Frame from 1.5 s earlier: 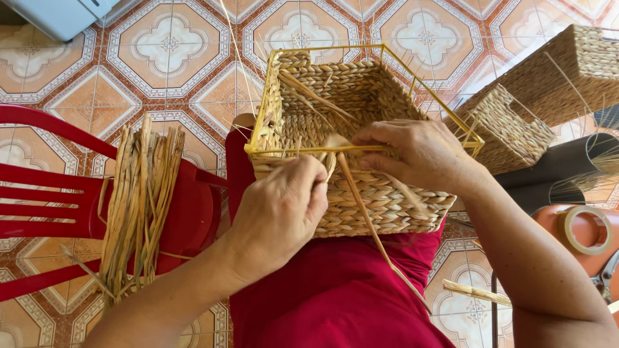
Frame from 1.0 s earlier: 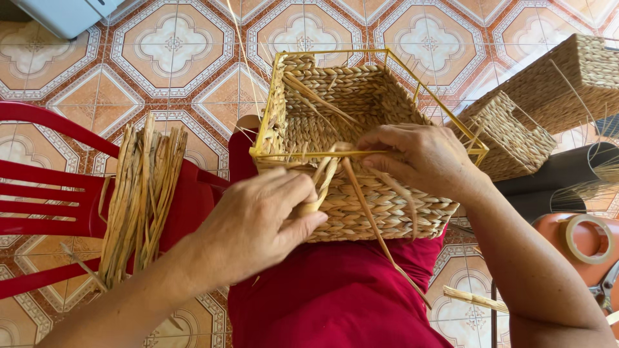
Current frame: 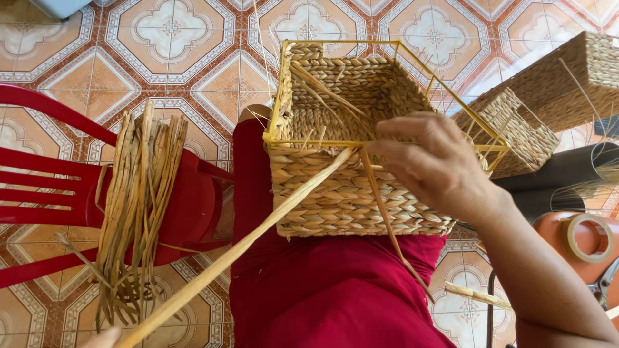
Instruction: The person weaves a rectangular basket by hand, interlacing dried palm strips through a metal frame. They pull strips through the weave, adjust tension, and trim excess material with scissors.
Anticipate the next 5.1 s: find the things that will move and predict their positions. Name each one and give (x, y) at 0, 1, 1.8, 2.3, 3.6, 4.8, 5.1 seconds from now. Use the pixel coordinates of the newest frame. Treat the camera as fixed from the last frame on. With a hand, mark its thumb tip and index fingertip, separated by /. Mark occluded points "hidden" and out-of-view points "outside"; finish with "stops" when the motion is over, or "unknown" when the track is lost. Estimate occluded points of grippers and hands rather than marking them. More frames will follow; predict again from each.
long pale palm strip: (242, 246) (295, 186) (309, 90) (338, 150) (231, 157) (233, 139) (246, 145)
tan palm strip: (389, 228) (348, 180) (344, 175) (343, 175) (320, 205) (333, 157) (282, 159)
left hand: (167, 347)/(188, 283) (341, 180)/(330, 160) (338, 158)/(329, 147) (345, 162)/(331, 153) (312, 165)/(297, 148) (321, 169)/(316, 160) (270, 172)/(263, 160)
right hand: (381, 164)/(371, 143) (349, 149)/(349, 140) (351, 143)/(349, 133) (353, 152)/(351, 143) (342, 156)/(339, 143) (360, 162)/(356, 139) (355, 149)/(352, 131)

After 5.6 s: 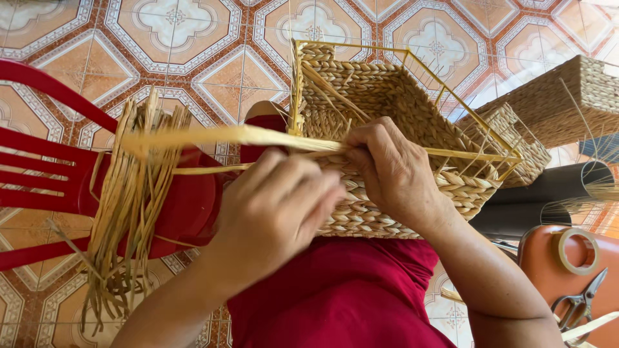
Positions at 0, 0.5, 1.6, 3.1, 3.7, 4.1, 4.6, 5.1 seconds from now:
long pale palm strip: (237, 136) (289, 242) (308, 152) (236, 145) (242, 135) stops
tan palm strip: (213, 170) (226, 163) (206, 198) (293, 167) (254, 186) stops
thin dried palm strip: hidden hidden hidden hidden hidden (149, 148) (142, 136) (238, 229)
left hand: (345, 192)/(334, 178) (346, 151)/(348, 130) (303, 180)/(286, 159) (285, 145)/(282, 147) (161, 169)/(154, 169) (159, 176)/(150, 176) (140, 189)/(148, 184) (166, 261)/(170, 245)
right hand: (349, 150)/(352, 142) (364, 149)/(360, 141) (359, 144)/(363, 135) (340, 136)/(344, 132) (431, 159)/(433, 158) (403, 171)/(403, 169) (354, 193)/(345, 184) (281, 205)/(276, 193)

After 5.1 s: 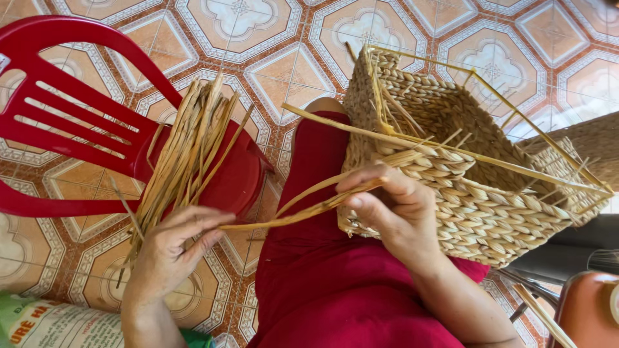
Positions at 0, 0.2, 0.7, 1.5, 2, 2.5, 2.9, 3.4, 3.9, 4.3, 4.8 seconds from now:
woven basket with yellow metal frame: (457, 159) (457, 159) (452, 162) (454, 161) (452, 159) (453, 159) (451, 159) (449, 162) stops
long pale palm strip: (353, 130) (353, 130) (344, 124) (331, 101) (333, 123) (356, 92) (341, 121) (316, 194) (339, 178) (341, 212) (347, 192)
tan palm strip: (329, 181) (329, 181) (248, 187) (274, 150) (241, 190) (256, 186) (369, 191) stops
thin dried palm strip: (295, 217) (297, 219) (388, 162) (266, 155) (237, 193) (246, 191) (365, 176) stops
left hand: (223, 235)/(228, 220) (261, 224)/(271, 192) (383, 172)/(389, 153) (402, 160)/(399, 149) (367, 157)/(367, 142) (380, 169)/(368, 145) (362, 151)/(365, 137) (387, 154)/(388, 139) (397, 161)/(388, 143) (398, 159)/(396, 139) (397, 159)/(394, 146)
right hand: (350, 200)/(346, 188) (307, 217)/(305, 206) (420, 153)/(429, 142) (414, 156)/(421, 149) (409, 146)/(414, 132) (396, 145)/(403, 132) (404, 161)/(395, 140) (417, 124)/(410, 115) (405, 136)/(397, 137) (403, 134)/(389, 130) (417, 125)/(397, 117)

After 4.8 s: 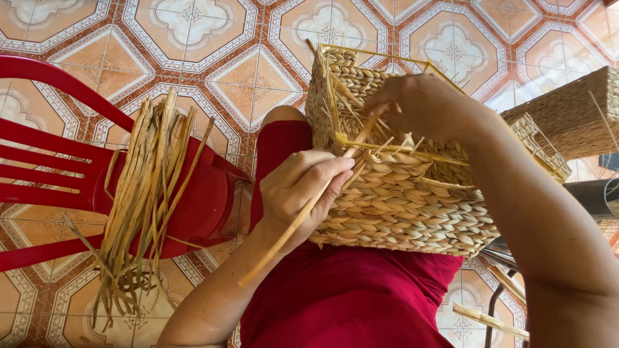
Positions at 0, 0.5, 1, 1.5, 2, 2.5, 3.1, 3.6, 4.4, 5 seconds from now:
woven basket with yellow metal frame: (414, 155) (415, 153) (419, 150) (418, 150) (418, 151) (418, 151) (417, 151) (416, 151) (421, 154) (403, 161)
long pale palm strip: (305, 213) (357, 154) (351, 148) (343, 152) (358, 137) (330, 144) (174, 193) (173, 139) (304, 150) (235, 152)
left hand: (354, 169)/(348, 158) (352, 167)/(347, 153) (342, 156)/(330, 152) (341, 159)/(328, 147) (340, 160)/(326, 149) (309, 141)/(311, 144) outside outside/(32, 160) (301, 159)/(294, 152) (199, 161)/(194, 153)
right hand: (377, 126)/(356, 119) (366, 142)/(352, 135) (365, 144)/(347, 138) (356, 139)/(348, 135) (379, 136)/(367, 126) (362, 147)/(354, 140) (378, 115)/(356, 95) (381, 114)/(369, 104) (350, 160)/(369, 130) (592, 186)/(586, 182)

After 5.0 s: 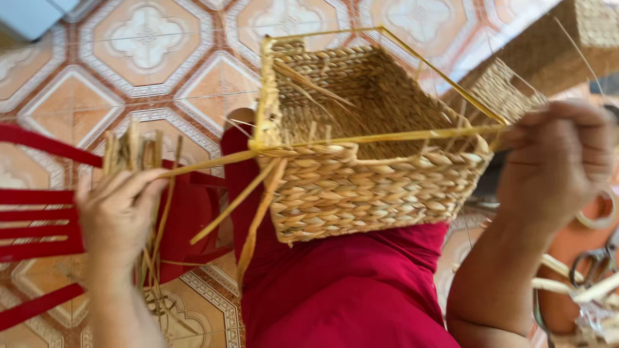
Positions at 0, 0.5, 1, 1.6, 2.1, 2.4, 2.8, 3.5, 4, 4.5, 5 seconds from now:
woven basket with yellow metal frame: (368, 137) (326, 139) (376, 137) (376, 134) (375, 134) (375, 134) (372, 133) (373, 135) (362, 133) stops
metal scissors with dark handles: (594, 263) (610, 248) (597, 265) (602, 265) (519, 235) (459, 214) (404, 211) (403, 231) (414, 140) (402, 132) (386, 119)
long pale palm strip: (203, 165) (239, 156) (288, 143) (271, 146) (256, 149) (248, 151) stops
left hand: (165, 183)/(159, 176) (220, 166)/(213, 142) (293, 147)/(285, 147) (318, 153)/(298, 147) (299, 118)/(290, 106) (320, 201)/(308, 192) (318, 195)/(317, 192) (284, 172)/(273, 167) (312, 136)/(301, 114) (342, 112)/(329, 108) (262, 83)/(255, 90)
right hand: (553, 123)/(548, 119) outside (577, 252)/(584, 250) (578, 247)/(589, 245) (577, 223)/(595, 210) (465, 241)/(471, 198) (423, 235)/(403, 196) (424, 248)/(400, 210) (426, 185)/(415, 126) (416, 164)/(394, 113) (405, 162)/(382, 98)

